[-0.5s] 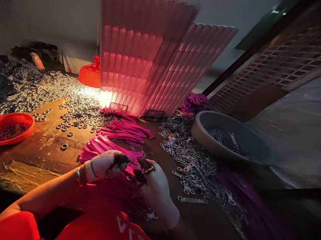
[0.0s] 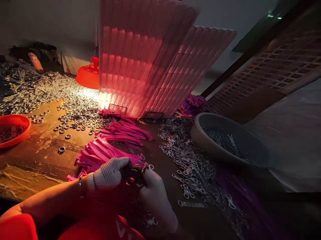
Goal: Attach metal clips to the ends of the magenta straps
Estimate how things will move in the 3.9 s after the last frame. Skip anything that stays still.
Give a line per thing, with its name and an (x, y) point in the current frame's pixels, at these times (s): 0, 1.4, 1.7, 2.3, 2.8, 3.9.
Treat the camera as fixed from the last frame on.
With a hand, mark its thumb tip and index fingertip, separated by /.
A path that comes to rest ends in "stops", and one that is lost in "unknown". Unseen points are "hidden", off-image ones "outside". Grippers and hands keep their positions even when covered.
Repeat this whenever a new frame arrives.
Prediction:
metal clip: (136, 169) (154, 150) (146, 149) (140, 161) (138, 165) hidden
magenta strap: hidden (143, 131) (138, 134) (129, 141) (133, 168) hidden
left hand: (132, 173)/(131, 175) (146, 137)/(144, 135) (147, 143)/(140, 148) (133, 163)/(132, 167) (133, 164)/(134, 168) (127, 143)/(132, 151)
right hand: (140, 179)/(133, 176) (157, 155)/(150, 148) (151, 160)/(145, 156) (146, 165)/(142, 169) (146, 174)/(140, 170) (183, 180)/(178, 181)

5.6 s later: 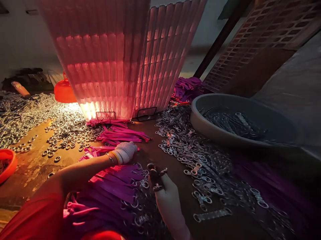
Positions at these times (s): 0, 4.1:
right hand: (151, 175)/(145, 171) (124, 190)/(127, 185)

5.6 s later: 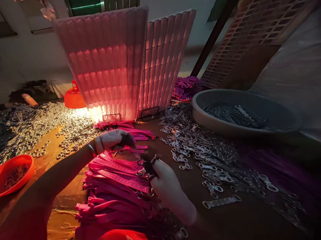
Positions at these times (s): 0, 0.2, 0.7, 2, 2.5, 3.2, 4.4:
bunch of metal rings: hidden hidden hidden hidden (120, 178) (119, 193) hidden
metal clip: (142, 159) (140, 159) (139, 179) hidden hidden hidden hidden
magenta strap: (134, 147) (134, 154) (125, 166) hidden hidden hidden hidden
metal clip: hidden hidden hidden hidden (182, 157) (138, 175) (158, 168)
left hand: (132, 144)/(135, 145) (134, 152)/(133, 158) (136, 179)/(131, 188) (114, 160)/(115, 158) (126, 165)/(130, 161) (128, 178)/(132, 182) (152, 139)/(151, 142)
right hand: (153, 171)/(141, 163) (152, 171)/(142, 168) (152, 192)/(144, 189) (170, 175)/(166, 175) (188, 157)/(186, 158) (144, 184)/(131, 171) (162, 177)/(154, 169)

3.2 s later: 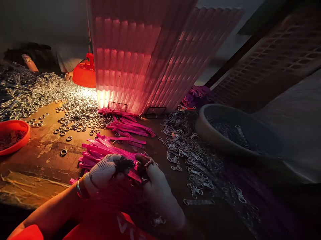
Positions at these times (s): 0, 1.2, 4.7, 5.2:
bunch of metal rings: (118, 175) hidden hidden (120, 149)
metal clip: (139, 163) (157, 161) hidden hidden
magenta strap: hidden (142, 132) (125, 174) hidden
left hand: (130, 163)/(132, 168) (156, 134)/(154, 136) unknown
right hand: (143, 172)/(133, 158) (159, 170)/(153, 161) (135, 178)/(140, 176) (179, 165)/(176, 163)

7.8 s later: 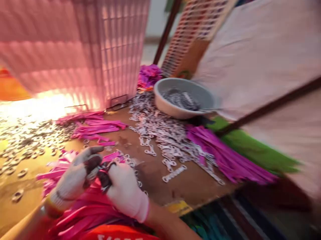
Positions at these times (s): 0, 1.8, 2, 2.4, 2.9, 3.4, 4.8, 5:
bunch of metal rings: (92, 175) hidden hidden hidden (83, 173) (78, 177) hidden hidden
metal clip: hidden hidden hidden hidden (140, 142) (118, 152) (129, 152) (128, 153)
magenta strap: hidden hidden hidden hidden hidden hidden (99, 135) (83, 135)

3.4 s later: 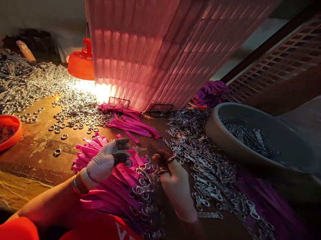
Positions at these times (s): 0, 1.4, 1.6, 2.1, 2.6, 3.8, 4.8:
metal clip: (156, 155) (167, 161) (167, 162) (146, 171) (124, 196) (137, 178) (141, 189)
magenta strap: hidden (135, 130) (127, 124) (143, 151) (121, 175) (117, 195) (118, 172)
left hand: (130, 155)/(128, 142) (137, 140)/(138, 138) (143, 109)/(141, 110) (132, 172)/(136, 173) (124, 141)/(127, 141) (135, 183)/(136, 185) (113, 162)/(117, 155)
right hand: (157, 162)/(153, 153) (166, 167)/(161, 162) (174, 163)/(164, 159) (150, 165)/(134, 173) (127, 194)/(121, 187) (153, 192)/(143, 178) (157, 188)/(154, 180)

